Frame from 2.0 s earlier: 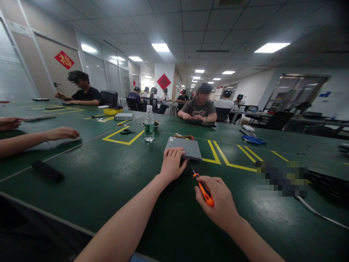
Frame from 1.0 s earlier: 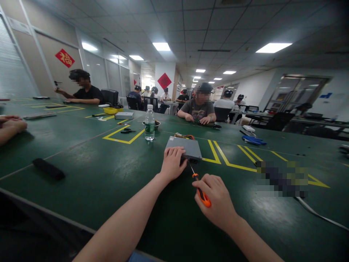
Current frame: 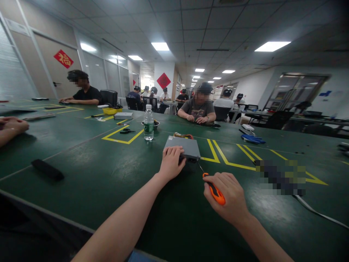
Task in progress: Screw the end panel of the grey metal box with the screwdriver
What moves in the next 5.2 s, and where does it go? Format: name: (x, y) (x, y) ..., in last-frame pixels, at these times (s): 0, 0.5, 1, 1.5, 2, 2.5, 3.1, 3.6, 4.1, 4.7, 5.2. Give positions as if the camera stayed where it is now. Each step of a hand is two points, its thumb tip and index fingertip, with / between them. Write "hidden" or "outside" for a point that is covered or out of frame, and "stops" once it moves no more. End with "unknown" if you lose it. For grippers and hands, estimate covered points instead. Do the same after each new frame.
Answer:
orange and black screwdriver: (212, 187) (208, 187) (211, 187) (211, 191) (213, 189) (210, 188) (209, 188) (207, 188) stops
right hand: (207, 185)/(204, 182) (204, 186)/(202, 182) (204, 185)/(206, 180) (204, 192)/(205, 184) (209, 189)/(208, 184) (203, 187)/(205, 181) (203, 185)/(206, 182) (202, 187)/(203, 183) (201, 188)/(204, 185) (200, 189)/(200, 188) (201, 186)/(204, 184)

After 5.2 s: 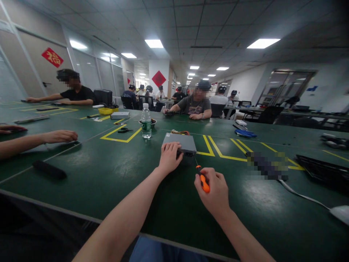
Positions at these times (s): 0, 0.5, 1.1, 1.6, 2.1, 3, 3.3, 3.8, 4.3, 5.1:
orange and black screwdriver: (202, 177) (195, 178) (193, 176) (193, 170) (187, 176) (190, 176) (194, 174) (192, 175) (191, 175) (193, 173)
right hand: (197, 176)/(200, 174) (193, 180)/(191, 176) (190, 179)/(189, 175) (190, 170)/(189, 168) (181, 178)/(183, 175) (186, 176)/(187, 177) (190, 173)/(191, 170) (189, 175)/(189, 172) (189, 176)/(187, 175) (189, 174)/(189, 170)

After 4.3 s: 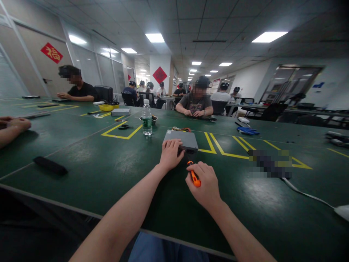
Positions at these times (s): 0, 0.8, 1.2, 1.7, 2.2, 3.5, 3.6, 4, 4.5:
orange and black screwdriver: (193, 172) (195, 171) (192, 172) (198, 176) (199, 174) (207, 172) (206, 172) (206, 175) (207, 176)
right hand: (190, 174)/(188, 172) (190, 171)/(191, 167) (188, 173)/(188, 166) (193, 178)/(191, 171) (195, 175)/(194, 168) (202, 171)/(203, 168) (203, 172)/(202, 171) (202, 175)/(201, 170) (204, 176)/(205, 174)

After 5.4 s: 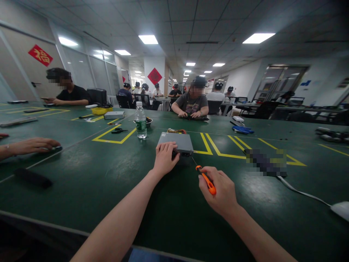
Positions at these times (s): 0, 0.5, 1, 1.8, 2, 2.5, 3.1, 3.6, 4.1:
orange and black screwdriver: (205, 178) (203, 179) (203, 179) (200, 182) (208, 178) (200, 162) (224, 174) (225, 207) (203, 180)
grey metal box with wires: (176, 143) (176, 144) (176, 143) (176, 143) (176, 144) (176, 147) (188, 157) (187, 151) (182, 144)
left hand: (178, 154)/(178, 148) (178, 154)/(178, 148) (178, 154)/(178, 148) (178, 154)/(178, 148) (177, 153)/(178, 147) (165, 144)/(160, 139) (174, 154)/(175, 149) (188, 167)/(192, 157) (184, 156)/(187, 148)
right hand: (200, 177)/(201, 173) (198, 178)/(198, 173) (198, 178)/(198, 173) (198, 182)/(194, 180) (203, 177)/(199, 173) (197, 163)/(197, 157) (215, 171)/(219, 165) (215, 205)/(216, 191) (200, 182)/(200, 177)

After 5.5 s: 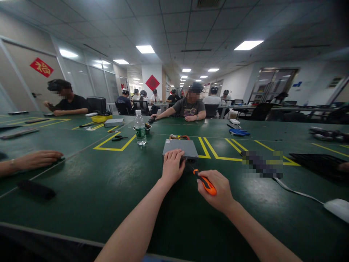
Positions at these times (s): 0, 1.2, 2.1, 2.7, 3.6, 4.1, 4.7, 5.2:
orange and black screwdriver: (203, 180) (199, 186) (197, 189) (197, 188) (198, 186) (197, 183) (199, 179) (197, 180)
right hand: (199, 181)/(198, 177) (195, 187)/(195, 182) (195, 189)/(194, 191) (195, 187)/(195, 186) (193, 189)/(196, 184) (194, 193)/(191, 191) (198, 188)/(195, 182) (197, 190)/(193, 185)

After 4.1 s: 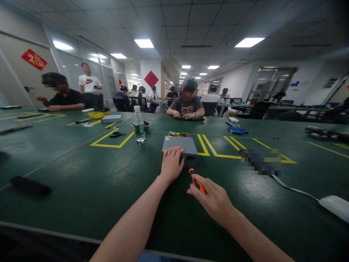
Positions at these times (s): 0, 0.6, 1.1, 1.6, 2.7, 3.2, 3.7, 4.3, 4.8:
right hand: (193, 190)/(190, 188) (198, 185)/(195, 179) (196, 187)/(193, 182) (195, 188)/(190, 182) (195, 185)/(191, 181) (194, 191)/(189, 183) (194, 189)/(189, 185) (192, 190)/(189, 183) (194, 183)/(198, 186)

